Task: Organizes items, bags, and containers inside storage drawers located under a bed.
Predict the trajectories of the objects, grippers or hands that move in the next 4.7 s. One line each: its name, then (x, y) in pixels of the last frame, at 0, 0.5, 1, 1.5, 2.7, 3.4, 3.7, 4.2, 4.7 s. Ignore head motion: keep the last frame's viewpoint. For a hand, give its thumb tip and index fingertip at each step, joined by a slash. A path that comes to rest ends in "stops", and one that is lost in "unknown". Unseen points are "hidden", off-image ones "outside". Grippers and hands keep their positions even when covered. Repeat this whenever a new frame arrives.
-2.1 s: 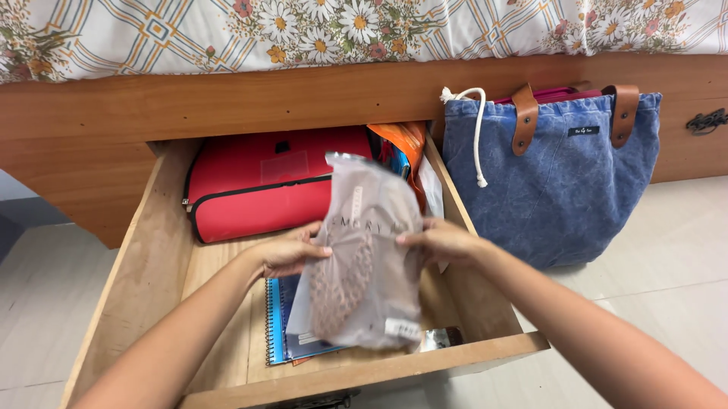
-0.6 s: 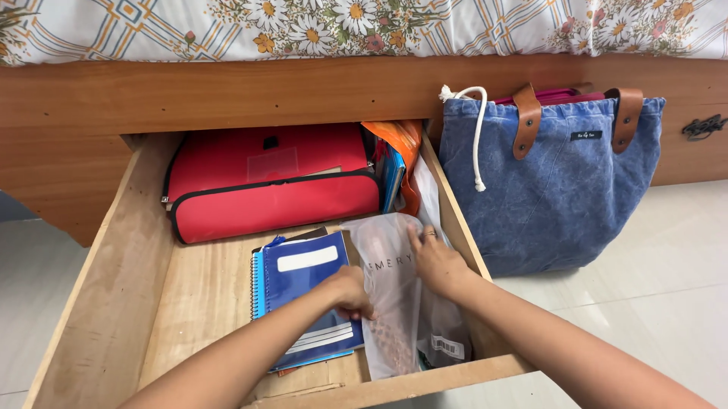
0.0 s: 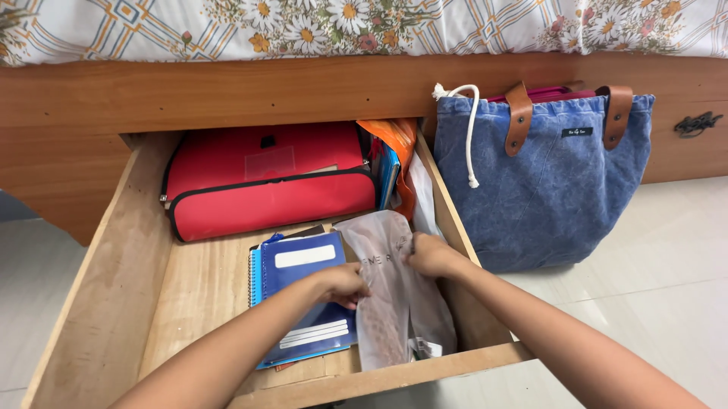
frosted plastic pouch with sandals: (396, 293) (397, 271) (409, 299) (421, 285) (409, 300) (411, 291) stops
stack of blue notebooks: (298, 291) (298, 291) (298, 291) (313, 300) (347, 323) stops
white plastic bag: (423, 195) (423, 195) (423, 195) (423, 195) (423, 195) (423, 211) (419, 215) (430, 242) (430, 242)
left hand: (372, 293)/(372, 287) (377, 270)/(369, 240) (391, 275)/(390, 274) (307, 274)/(270, 266) (343, 267)/(351, 250) (422, 234)/(408, 231) (406, 229)/(405, 235) (396, 219)/(402, 216) (374, 213)/(371, 195)
right hand: (403, 261)/(405, 250) (412, 218)/(404, 234) (390, 289)/(376, 226) (395, 321)/(379, 248) (394, 290)/(408, 248) (449, 210)/(438, 210) (447, 205)/(440, 204) (409, 200)/(409, 195) (402, 169)/(415, 181)

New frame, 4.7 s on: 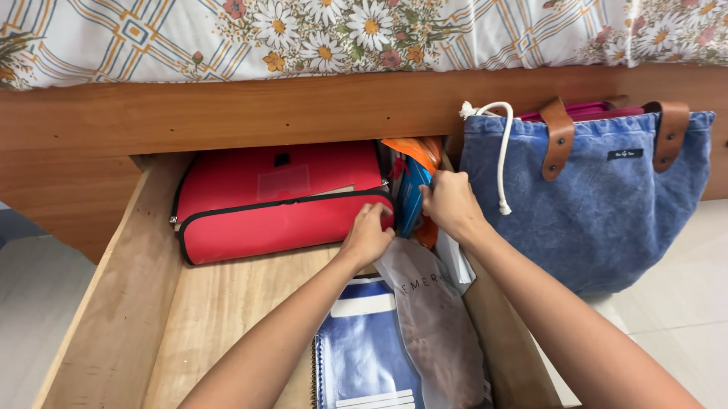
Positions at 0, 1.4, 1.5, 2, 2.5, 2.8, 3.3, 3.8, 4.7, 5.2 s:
left hand: (391, 231)/(388, 212) (415, 179)/(415, 187) (424, 183)/(424, 190) (381, 165)/(361, 140) (374, 164)/(355, 142) (380, 175)/(383, 175) (416, 213)/(408, 200) (396, 204)/(384, 177) (388, 190)/(386, 180) (403, 210)/(402, 213)
right hand: (421, 186)/(434, 198) (421, 198)/(417, 198) (420, 199)/(420, 200) (403, 197)/(436, 163) (411, 201)/(415, 179) (415, 202)/(435, 150) (442, 205)/(436, 165) (438, 203)/(450, 179) (445, 194)/(457, 174) (444, 190)/(456, 169)

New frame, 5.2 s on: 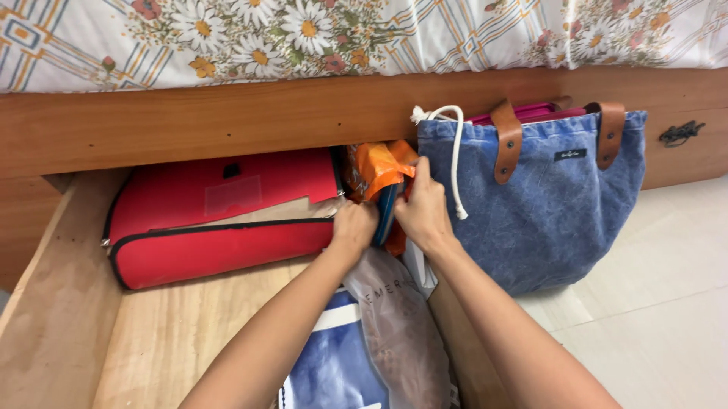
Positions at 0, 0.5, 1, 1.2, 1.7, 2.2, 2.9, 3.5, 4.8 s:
orange plastic bag with books: (382, 182) (375, 184) (376, 185) (378, 189) (373, 188) (345, 189) (353, 194) stops
left hand: (368, 212)/(367, 215) (366, 243)/(362, 238) (372, 223)/(355, 190) (368, 218)/(366, 204) (358, 224)/(361, 211) (364, 253)/(362, 235) (233, 267)/(235, 244) (225, 243)/(207, 211) (198, 273)/(196, 218)
right hand: (404, 191)/(414, 170) (400, 198)/(406, 165) (396, 213)/(391, 167) (399, 207)/(409, 147) (416, 217)/(402, 175) (340, 230)/(353, 168) (333, 231)/(334, 210) (318, 238)/(293, 206) (297, 243)/(281, 202)

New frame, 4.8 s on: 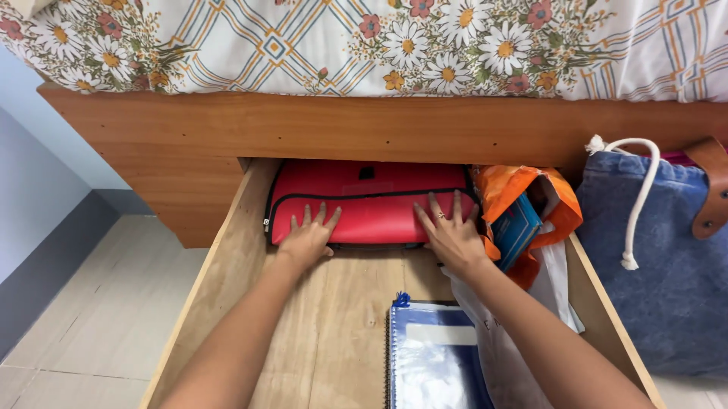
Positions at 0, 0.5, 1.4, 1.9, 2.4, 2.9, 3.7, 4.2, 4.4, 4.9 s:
orange plastic bag with books: (523, 216) (523, 216) (566, 213) (545, 212) (538, 215) (535, 212) (569, 192) stops
blue denim tote bag: (665, 261) (665, 261) (665, 261) (665, 261) (665, 261) (665, 261) (686, 266) (707, 277) (701, 273) (668, 284)
left hand: (331, 254)/(337, 205) (341, 257)/(339, 205) (544, 201)/(527, 172) (517, 238)/(532, 225) (539, 208)/(495, 205) (511, 200)/(466, 192) (691, 224)/(660, 149) outside/(665, 143) outside/(715, 173) outside
right hand: (424, 244)/(417, 202) (431, 246)/(421, 204) (563, 215)/(588, 178) (582, 241)/(564, 211) (567, 227)/(563, 228) (601, 236)/(581, 214) (726, 235)/outside outside outside outside

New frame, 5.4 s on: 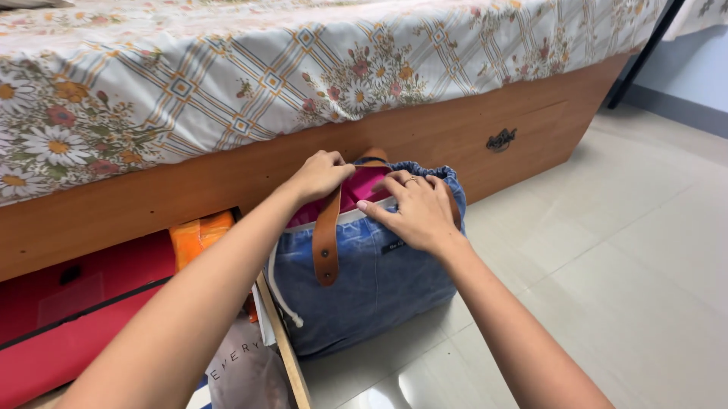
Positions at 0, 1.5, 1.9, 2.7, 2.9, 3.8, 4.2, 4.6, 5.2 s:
blue denim tote bag: (366, 267) (392, 273) (393, 272) (376, 261) (374, 256) (369, 262) (389, 272) (431, 310) (217, 229)
left hand: (350, 167)/(341, 171) (356, 235)/(351, 210) (342, 277)/(343, 228) (302, 270)/(262, 211) (300, 259)/(287, 224) (283, 232)/(273, 217) (289, 224)/(289, 230) (287, 199)/(297, 212) outside
right hand: (364, 208)/(382, 186) (427, 223)/(411, 193) (429, 201)/(426, 196) (451, 179)/(436, 199) (443, 181)/(441, 202) (434, 203)/(434, 214) (489, 204)/(484, 206) (582, 183)/(574, 195) unknown

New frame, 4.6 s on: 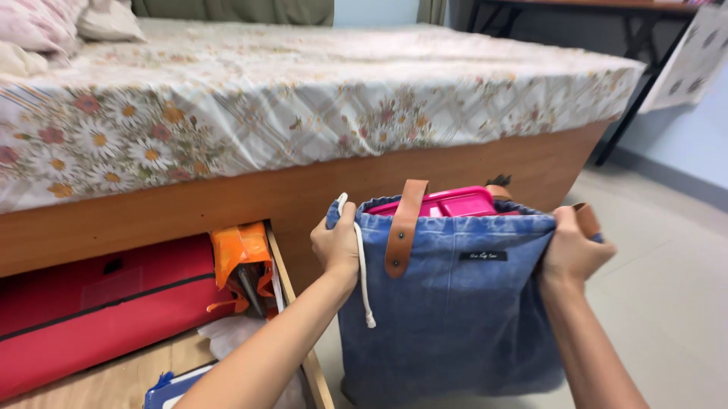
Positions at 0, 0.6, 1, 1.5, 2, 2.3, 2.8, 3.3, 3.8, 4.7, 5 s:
blue denim tote bag: (449, 298) (378, 186) (108, 157) (46, 297) outside (23, 355) (10, 375) outside outside (132, 396) (129, 401)
left hand: (350, 204)/(352, 216) (126, 14)/(166, 57) unknown
right hand: (563, 209)/(558, 218) outside outside (191, 103)/(200, 112) (68, 216)/(86, 220) (238, 251)/(234, 284) (239, 292)/(198, 311) (212, 282)/(183, 294) (237, 278)/(208, 283) (223, 304)/(242, 309) (221, 300)/(254, 290)

